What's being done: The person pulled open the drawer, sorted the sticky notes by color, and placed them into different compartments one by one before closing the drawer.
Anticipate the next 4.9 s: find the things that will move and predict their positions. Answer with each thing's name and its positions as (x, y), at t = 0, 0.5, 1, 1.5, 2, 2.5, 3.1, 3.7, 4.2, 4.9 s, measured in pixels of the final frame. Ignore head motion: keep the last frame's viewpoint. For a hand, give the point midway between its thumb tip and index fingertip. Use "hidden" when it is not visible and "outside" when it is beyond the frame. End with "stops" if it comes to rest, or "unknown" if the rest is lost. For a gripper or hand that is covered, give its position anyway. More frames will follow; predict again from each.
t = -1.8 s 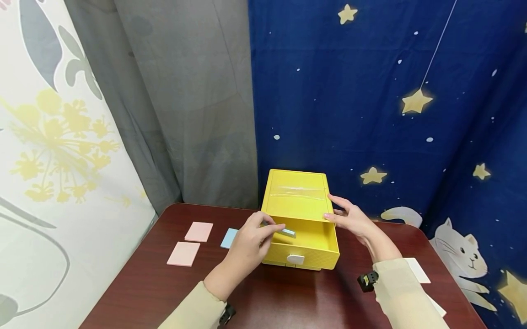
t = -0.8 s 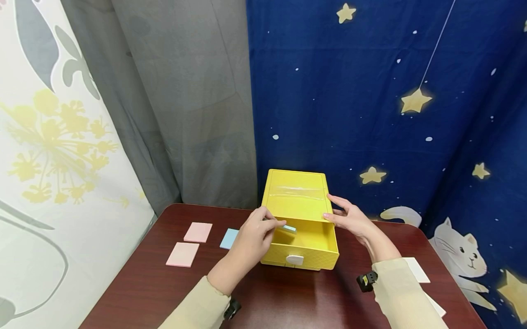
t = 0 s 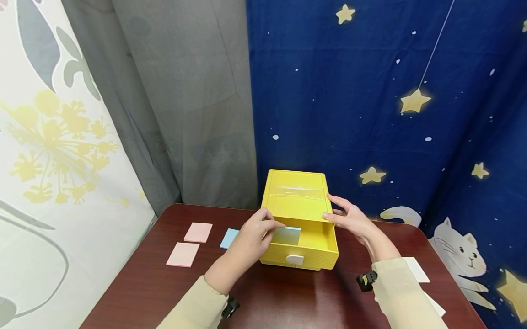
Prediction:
left hand: (275, 229) (277, 232) (277, 231) (275, 228) (277, 230) (268, 224) (243, 216) (231, 228) (230, 235) (229, 241)

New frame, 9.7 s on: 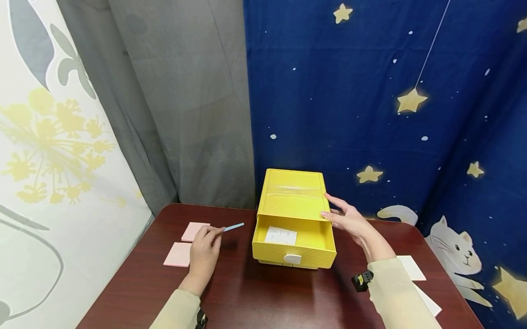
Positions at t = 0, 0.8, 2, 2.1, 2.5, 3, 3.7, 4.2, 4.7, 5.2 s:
blue sticky note pad: (233, 227) (234, 222) (245, 214) (247, 215) (258, 218) (268, 225) (274, 228) (282, 228) (288, 231) (292, 230)
left hand: (217, 232) (218, 230) (229, 223) (231, 224) (243, 227) (252, 234) (260, 231) (267, 229) (276, 228) (278, 231)

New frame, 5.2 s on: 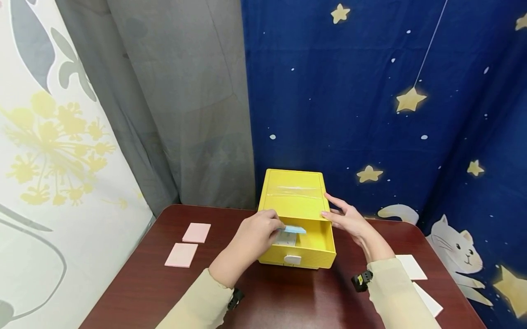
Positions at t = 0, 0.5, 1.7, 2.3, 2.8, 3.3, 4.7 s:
yellow drawer with white handle: (294, 248) (294, 248) (294, 249) (294, 249) (295, 245) (295, 241) (295, 233)
left hand: (277, 231) (277, 231) (270, 249) (270, 250) (271, 247) (272, 241) (273, 231)

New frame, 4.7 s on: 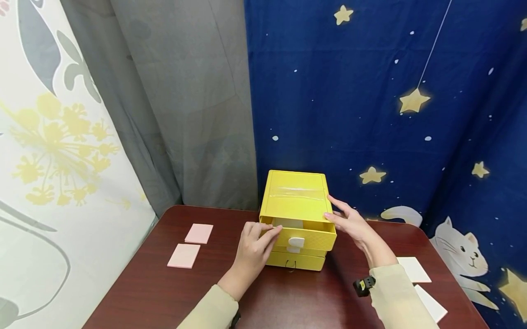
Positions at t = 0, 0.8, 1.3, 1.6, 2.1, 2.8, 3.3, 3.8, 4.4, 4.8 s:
left hand: (276, 232) (276, 228) (277, 225) (276, 225) (277, 224) (275, 222) (274, 222) (274, 224) (274, 238) (275, 245)

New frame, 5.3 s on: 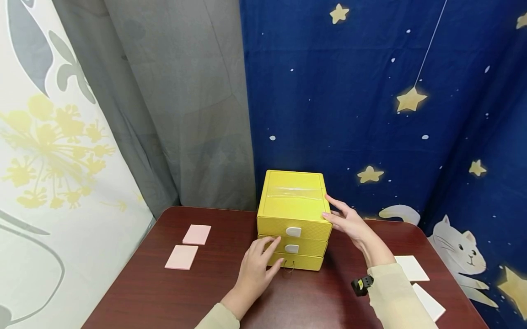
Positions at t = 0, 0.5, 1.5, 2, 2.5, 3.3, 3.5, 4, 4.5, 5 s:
left hand: (278, 250) (282, 253) (286, 248) (288, 251) (286, 253) (287, 259) (287, 259) (287, 262) (287, 265) (287, 266)

